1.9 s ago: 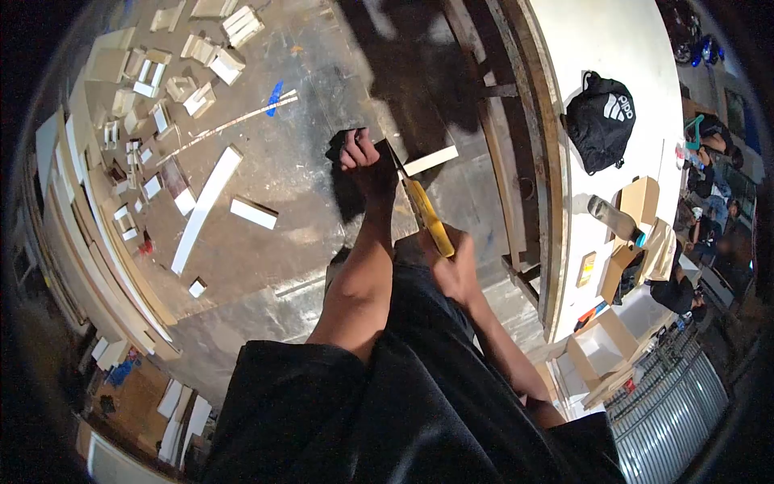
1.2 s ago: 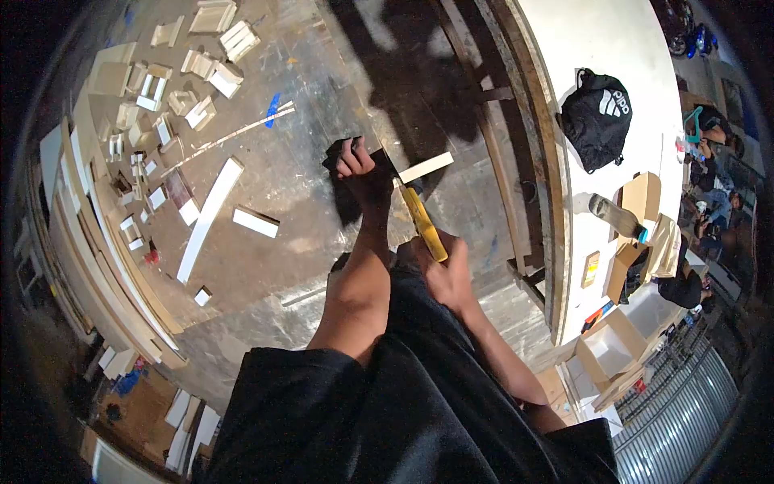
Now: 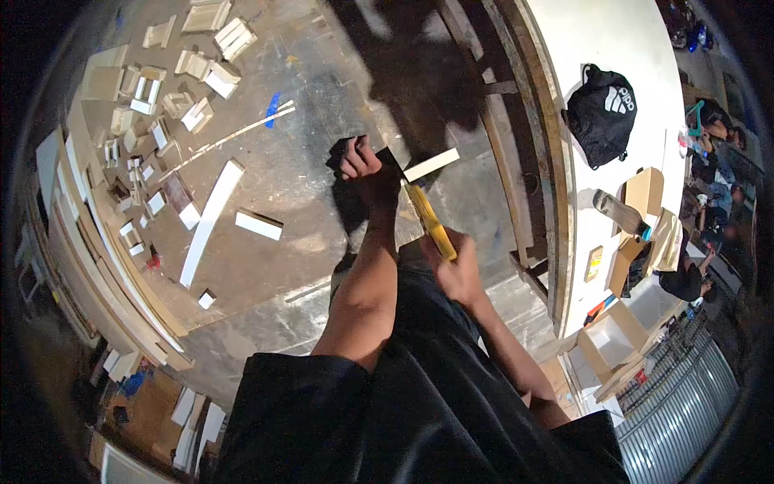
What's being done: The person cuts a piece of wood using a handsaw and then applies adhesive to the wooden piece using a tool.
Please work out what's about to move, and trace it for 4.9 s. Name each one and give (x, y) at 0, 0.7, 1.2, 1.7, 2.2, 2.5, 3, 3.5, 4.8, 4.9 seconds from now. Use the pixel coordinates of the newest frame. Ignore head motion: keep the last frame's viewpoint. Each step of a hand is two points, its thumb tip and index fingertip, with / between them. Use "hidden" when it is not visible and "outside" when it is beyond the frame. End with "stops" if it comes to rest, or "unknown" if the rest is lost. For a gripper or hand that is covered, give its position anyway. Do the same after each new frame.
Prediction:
yellow-handled handsaw: (418, 200) (422, 205) (424, 206) (437, 209) (434, 204) (431, 208) (421, 205) (429, 215) (433, 224) (428, 215)
right hand: (427, 240)/(432, 244) (429, 255)/(431, 253) (434, 257)/(436, 255) (447, 261)/(447, 259) (446, 245)/(448, 246) (440, 256)/(442, 247) (433, 245)/(434, 252) (445, 264)/(452, 245) (441, 277)/(444, 268) (450, 264)/(455, 253)

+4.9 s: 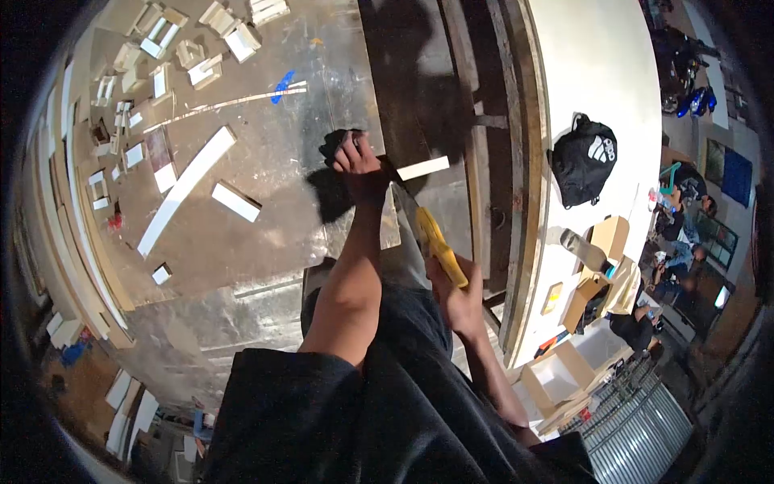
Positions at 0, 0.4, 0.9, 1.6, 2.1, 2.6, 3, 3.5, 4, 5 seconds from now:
yellow-handled handsaw: (422, 218) (429, 225) (427, 223) (425, 223) (531, 216) (438, 155) (444, 152) (491, 188) (435, 154) (441, 166)
right hand: (438, 268)/(441, 259) (437, 274)/(447, 263) (433, 275)/(441, 262) (435, 268)/(439, 269) (523, 264)/(519, 260) (442, 157)/(437, 161) (443, 157)/(439, 160) (478, 212)/(469, 221) (439, 161)/(436, 164) (445, 166)/(440, 170)

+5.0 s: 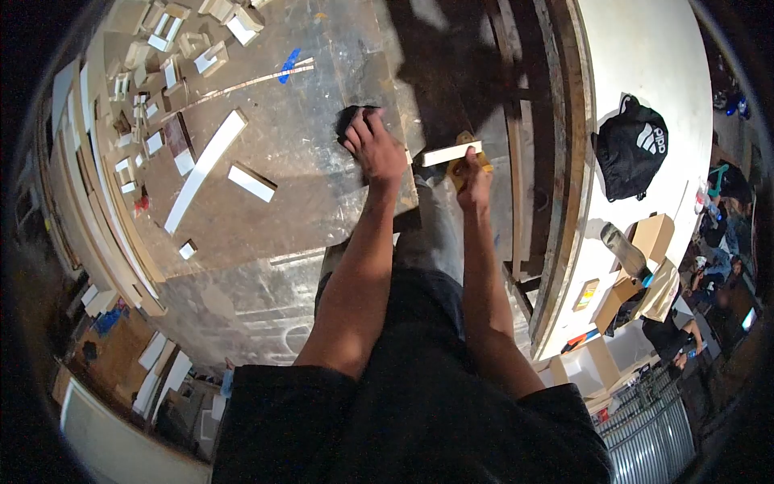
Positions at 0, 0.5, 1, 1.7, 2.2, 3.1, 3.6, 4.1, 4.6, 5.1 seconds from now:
yellow-handled handsaw: (467, 145) (498, 166) (476, 202) (435, 231) (414, 223) (385, 213) (384, 203) (404, 220) (339, 206) (276, 198)
longer pale wood strip: (451, 154) (468, 175) (450, 199) (415, 210) (399, 211) (370, 200) (357, 188) stops
short pale wood piece: hidden (389, 163) (345, 179) (311, 198) (307, 206) (242, 282) (267, 221) (291, 223) (287, 240) (223, 261)
left hand: (383, 133)/(379, 111) (369, 135)/(370, 120) (339, 166)/(329, 159) (319, 201)/(307, 191) (303, 197)/(312, 200) (259, 289)/(254, 280) (270, 224)/(281, 213) (283, 214)/(303, 208) (278, 235)/(295, 229) (227, 265)/(230, 258)
right hand: (471, 146)/(466, 150) (489, 169)/(486, 170) (467, 199)/(465, 200) (421, 222)/(427, 227) (403, 220)/(411, 227) (371, 209)/(379, 209) (370, 199)/(374, 194) (396, 232)/(407, 246) (340, 250)/(359, 246) (273, 231)/(282, 225)

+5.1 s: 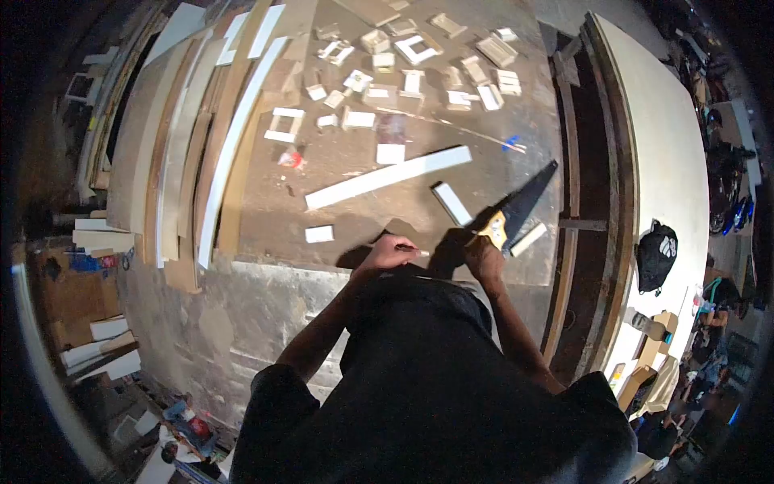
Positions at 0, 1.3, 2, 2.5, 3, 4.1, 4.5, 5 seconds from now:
yellow-handled handsaw: (514, 212) (505, 176) stops
short pale wood piece: (409, 249) (336, 230) (371, 220) (372, 212) (404, 205) (407, 201) (408, 202) (404, 195)
small white-faced wood block: (319, 234) (319, 234) (325, 225) (365, 229) (397, 231) (395, 213) stops
left hand: (418, 254)/(415, 251) (325, 224)/(333, 207) (329, 229)/(303, 213) (350, 248)/(338, 190) (379, 253)/(372, 199) (371, 248)/(337, 141) (373, 251)/(337, 140) (377, 245)/(364, 178)
right hand: (468, 244)/(476, 244) (340, 245)/(329, 216) (374, 241)/(371, 207) (377, 253)/(368, 182) (406, 253)/(404, 177) (404, 254)/(410, 166) (408, 253)/(415, 166) (406, 243)/(414, 170)

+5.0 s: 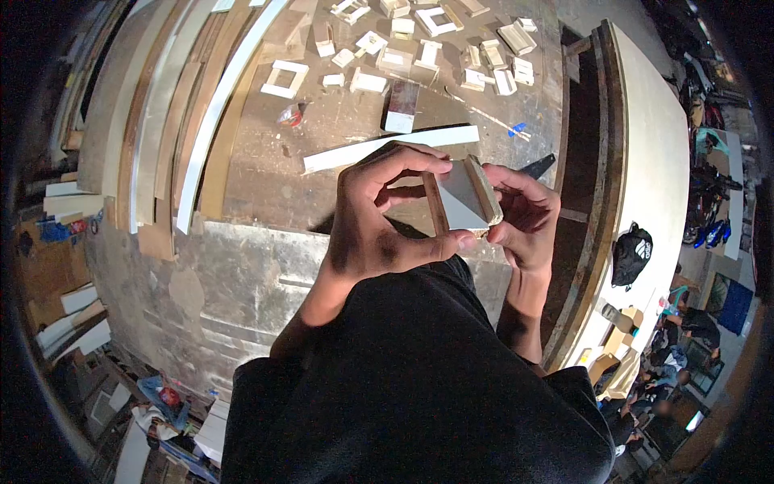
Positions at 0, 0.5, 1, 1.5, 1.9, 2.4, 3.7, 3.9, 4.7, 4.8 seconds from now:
short pale wood piece: (483, 190) (479, 190) (477, 182) (475, 179) (473, 180) (469, 184) (477, 181) (475, 179) stops
small white-faced wood block: (455, 200) (452, 199) (449, 190) (448, 186) (445, 189) (441, 193) (438, 191) (435, 191) stops
left hand: (464, 242)/(448, 167) (463, 235)/(444, 169) (464, 227)/(444, 161) (463, 224)/(443, 158) (463, 227)/(444, 159) (458, 232)/(440, 163) stops
right hand: (488, 242)/(488, 164) (487, 238)/(485, 173) (487, 229)/(482, 165) (485, 224)/(481, 163) (483, 224)/(481, 164) (481, 224)/(480, 168) (497, 233)/(490, 169) (496, 231)/(489, 167) (494, 233)/(487, 171) (490, 230)/(485, 170)

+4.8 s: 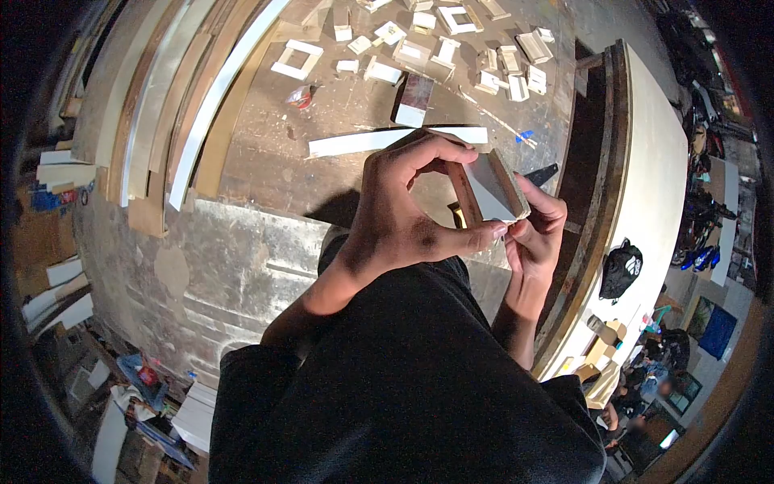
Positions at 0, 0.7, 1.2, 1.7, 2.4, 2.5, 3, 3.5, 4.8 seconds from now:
short pale wood piece: (508, 184) (389, 142) (372, 171) (362, 154) (368, 179) (366, 178) (355, 171) stops
small white-faced wood block: (481, 191) (329, 157) (273, 171) (304, 179) (275, 168) (270, 168) (241, 167) (276, 140) (296, 125)
small glue bottle with red label: (300, 94) (300, 94) (300, 94) (300, 94) (300, 94) (300, 94) (298, 96) (299, 96) (326, 87)
left hand: (485, 234)/(476, 158) (337, 178)/(326, 139) (240, 185)/(284, 147) (308, 195)/(306, 166) (257, 179)/(276, 152) (243, 177)/(271, 148) (220, 182)/(243, 146) (280, 154)/(267, 108) (304, 134)/(289, 96)
right hand: (515, 234)/(511, 175) (417, 155)/(399, 132) (392, 170)/(371, 172) (388, 154)/(357, 154) (386, 169)/(379, 177) (375, 168)/(386, 174) (305, 94)/(301, 78) (303, 91)/(296, 86) (315, 84)/(319, 78)

